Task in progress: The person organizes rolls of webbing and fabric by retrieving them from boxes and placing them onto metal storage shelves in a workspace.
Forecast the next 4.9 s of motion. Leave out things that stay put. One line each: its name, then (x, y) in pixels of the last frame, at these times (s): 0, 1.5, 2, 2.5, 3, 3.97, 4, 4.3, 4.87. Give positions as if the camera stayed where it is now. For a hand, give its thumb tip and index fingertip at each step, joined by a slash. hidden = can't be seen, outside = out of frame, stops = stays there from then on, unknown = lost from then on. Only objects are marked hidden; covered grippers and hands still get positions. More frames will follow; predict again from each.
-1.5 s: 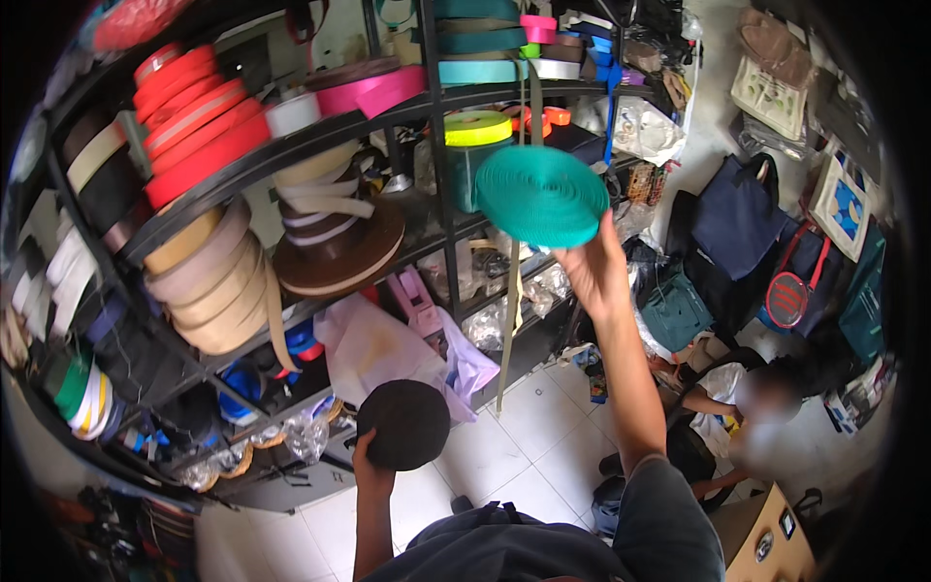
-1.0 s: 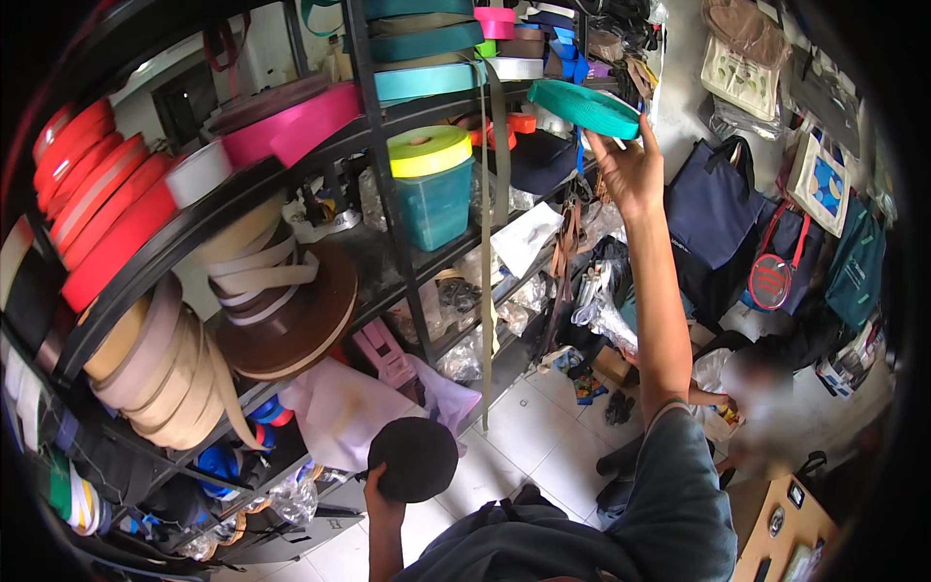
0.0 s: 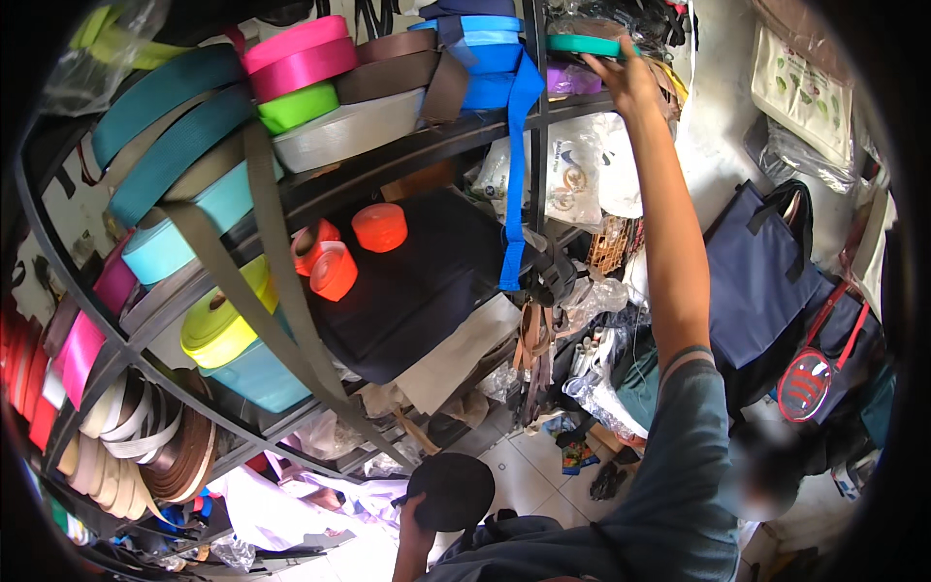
teal webbing roll: (585, 45) (558, 62) stops
black webbing roll with pink pattern: (451, 492) (547, 457) (560, 446) (668, 314) (640, 225) (585, 40) (581, 41) (568, 40) (570, 53)
left hand: (420, 496)/(428, 487) (474, 435)/(501, 424) (520, 413)/(520, 391) (634, 265)/(615, 246) (614, 177)/(607, 174) (536, 8)/(543, 19) (532, 12)/(537, 23) (542, 26)/(536, 43) (577, 56)/(556, 51)
right hand: (621, 33)/(605, 39) (583, 468)/(570, 457) (591, 457)/(625, 403) (694, 198)/(641, 195) (636, 156)/(623, 151) (624, 43)/(613, 37) (619, 43)/(608, 38) (585, 31)/(578, 38) (562, 47)/(575, 51)

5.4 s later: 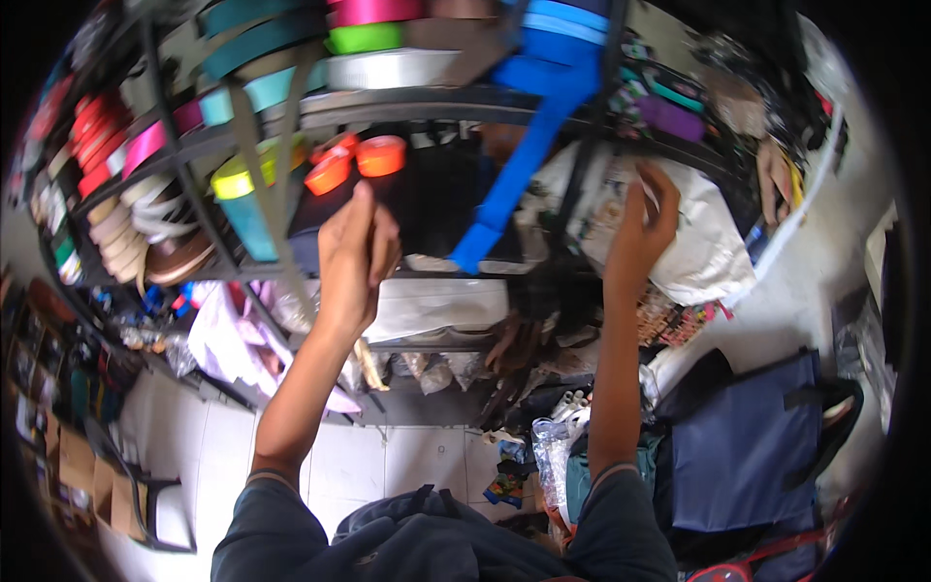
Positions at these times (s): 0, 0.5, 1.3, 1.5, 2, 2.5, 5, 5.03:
left hand: (355, 188)/(391, 228) (166, 487)/(187, 499) unknown
right hand: (637, 184)/(645, 168) (274, 403)/(268, 397) (102, 481)/(103, 484) (82, 490)/(83, 494) (70, 514)/(71, 517) unknown

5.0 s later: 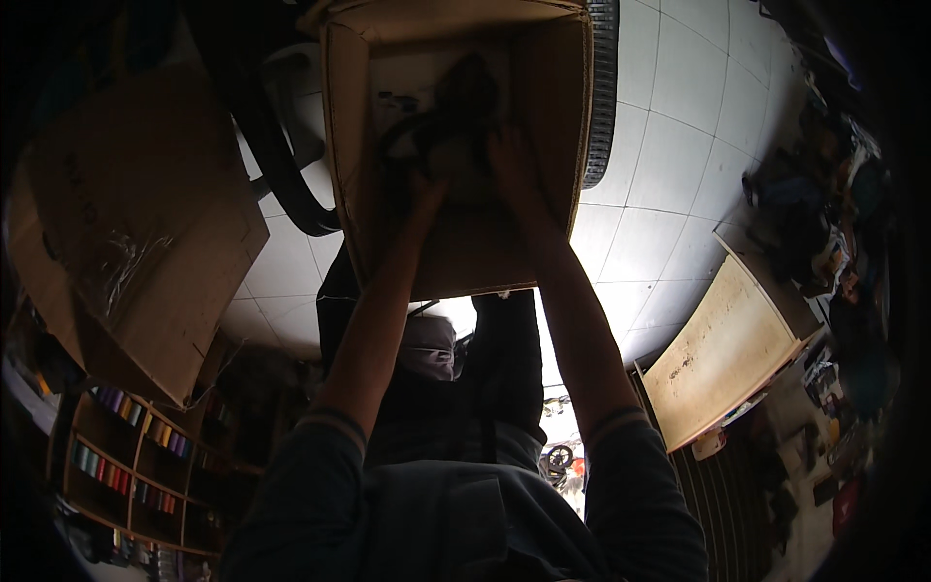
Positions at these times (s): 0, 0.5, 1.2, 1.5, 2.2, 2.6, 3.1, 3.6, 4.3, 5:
stack of brown and black webbing rolls: (463, 178) (452, 173) (462, 188) (459, 189) (465, 179) (459, 175) (448, 172) (443, 186) (460, 189) (445, 179)
left hand: (452, 176)/(423, 159) (442, 173)/(440, 139) (452, 163)/(442, 146) (439, 160)/(438, 149) (466, 167)/(435, 134) (462, 171)/(429, 149) (434, 165)/(404, 158) (456, 183)/(423, 162) (446, 165)/(427, 145) (443, 162)/(411, 145)
right hand: (500, 159)/(491, 130) (466, 194)/(468, 145) (462, 173)/(474, 143) (470, 169)/(479, 154) (461, 196)/(467, 167) (454, 199)/(460, 171) (469, 103)/(498, 82) (450, 110)/(469, 80) (480, 180)/(484, 166) (473, 158)/(486, 147)

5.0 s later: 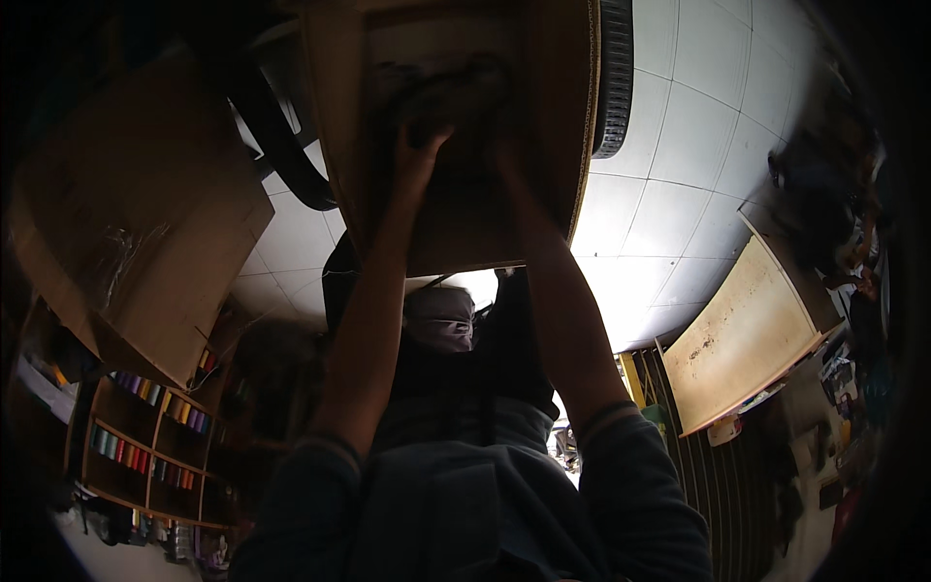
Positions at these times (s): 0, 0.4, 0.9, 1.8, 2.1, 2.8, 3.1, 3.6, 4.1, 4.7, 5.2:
stack of brown and black webbing rolls: (458, 148) (433, 178) (378, 240) (230, 231) (243, 207) (266, 256) (256, 216) (228, 229) (290, 271) (385, 242) (575, 240)
left hand: (453, 131)/(421, 114) (429, 184)/(392, 141) (397, 283)/(359, 185) (191, 262)/(197, 173) (157, 276)/(208, 178) (207, 295)/(243, 176) (199, 279)/(229, 165) (172, 291)/(215, 164) (212, 289)/(273, 176) (269, 264)/(332, 151) (500, 243)/(440, 92)
right hand: (488, 127)/(502, 116) (500, 136)/(505, 129) (442, 254)/(445, 236) (470, 304)/(461, 288) (399, 304)/(389, 301) (414, 371)/(391, 326) (441, 323)/(435, 277) (365, 335)/(335, 266) (433, 396)/(446, 372) (491, 326)/(577, 225) (588, 307)/(706, 250)

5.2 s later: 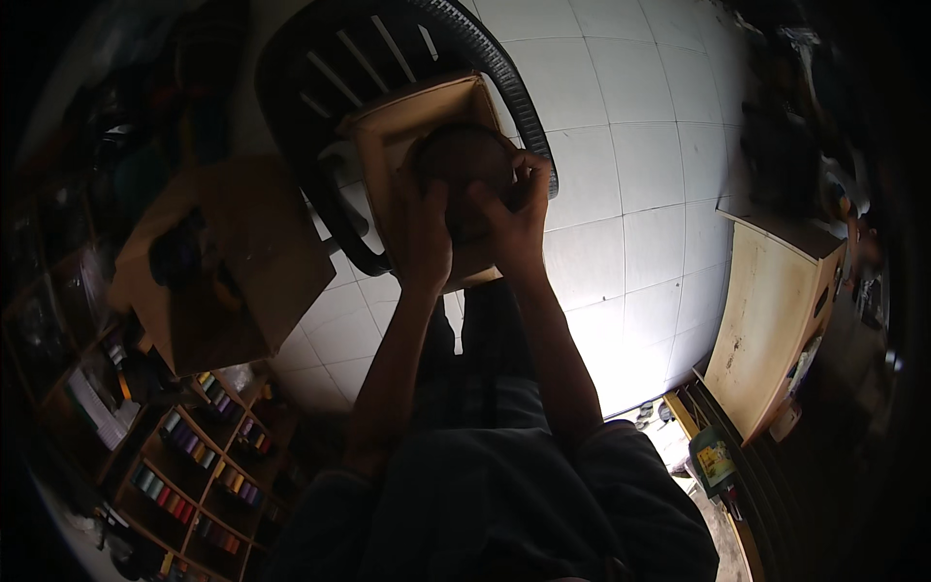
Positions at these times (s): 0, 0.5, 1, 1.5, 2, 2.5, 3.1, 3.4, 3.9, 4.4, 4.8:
stack of brown and black webbing rolls: (463, 175) (494, 166) (492, 165) (492, 146) (496, 155) (461, 187) (452, 199) (446, 221) (438, 231) (438, 238) (443, 230)
left hand: (440, 183)/(416, 149) (469, 203)/(434, 163) (472, 220)/(455, 201) (488, 234)/(479, 208) (474, 233)/(454, 200) (418, 209)/(421, 202) (414, 189)/(403, 169) (407, 207)/(414, 192) (405, 181)/(398, 149) (480, 188)/(489, 165) (451, 194)/(451, 159)
right hand: (471, 189)/(509, 157) (507, 180)/(537, 159) (504, 167)/(530, 162) (493, 159)/(537, 154) (497, 164)/(535, 157) (470, 197)/(499, 171) (469, 214)/(492, 177) (450, 234)/(476, 184) (438, 256)/(457, 181) (434, 264)/(501, 167) (445, 251)/(483, 170)

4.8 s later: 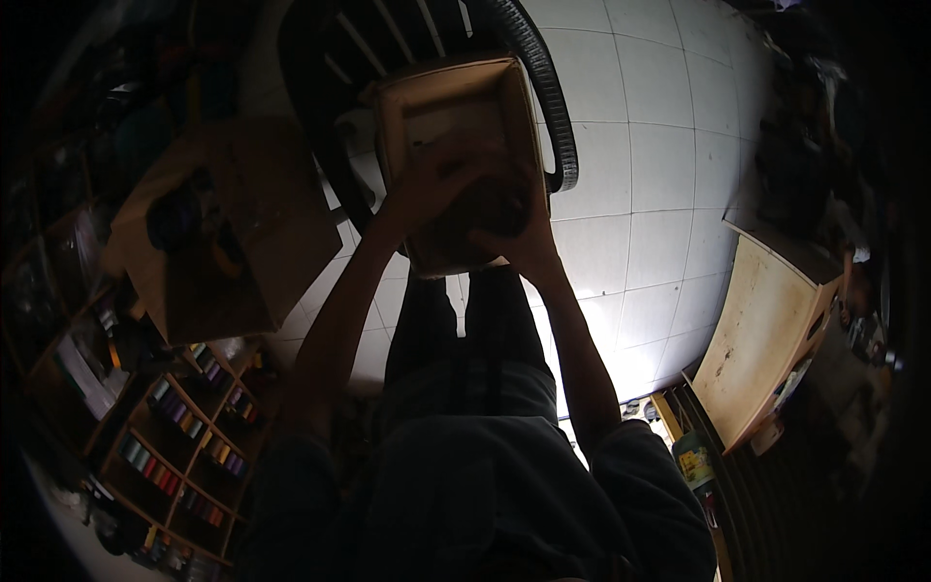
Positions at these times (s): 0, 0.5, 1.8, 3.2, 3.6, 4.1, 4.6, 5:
stack of brown and black webbing rolls: (471, 212) (465, 223) (421, 232) (406, 267) (414, 269) (415, 277) (408, 296) (409, 326)
dark green webbing roll: hidden hidden hidden (453, 205) (452, 199) (445, 206) (473, 250) (492, 305)
left hand: (485, 176)/(487, 139) (461, 241)/(440, 185) (394, 232)/(405, 218) (396, 282)/(395, 246) (404, 282)/(401, 245) (399, 281)/(404, 254) (383, 303)/(404, 255) (367, 320)/(417, 285)
right hand: (472, 235)/(519, 155) (459, 239)/(490, 186) (436, 284)/(438, 281) (451, 190)/(446, 183) (451, 190)/(444, 182) (450, 203)/(454, 172) (477, 247)/(468, 214) (496, 303)/(496, 250)

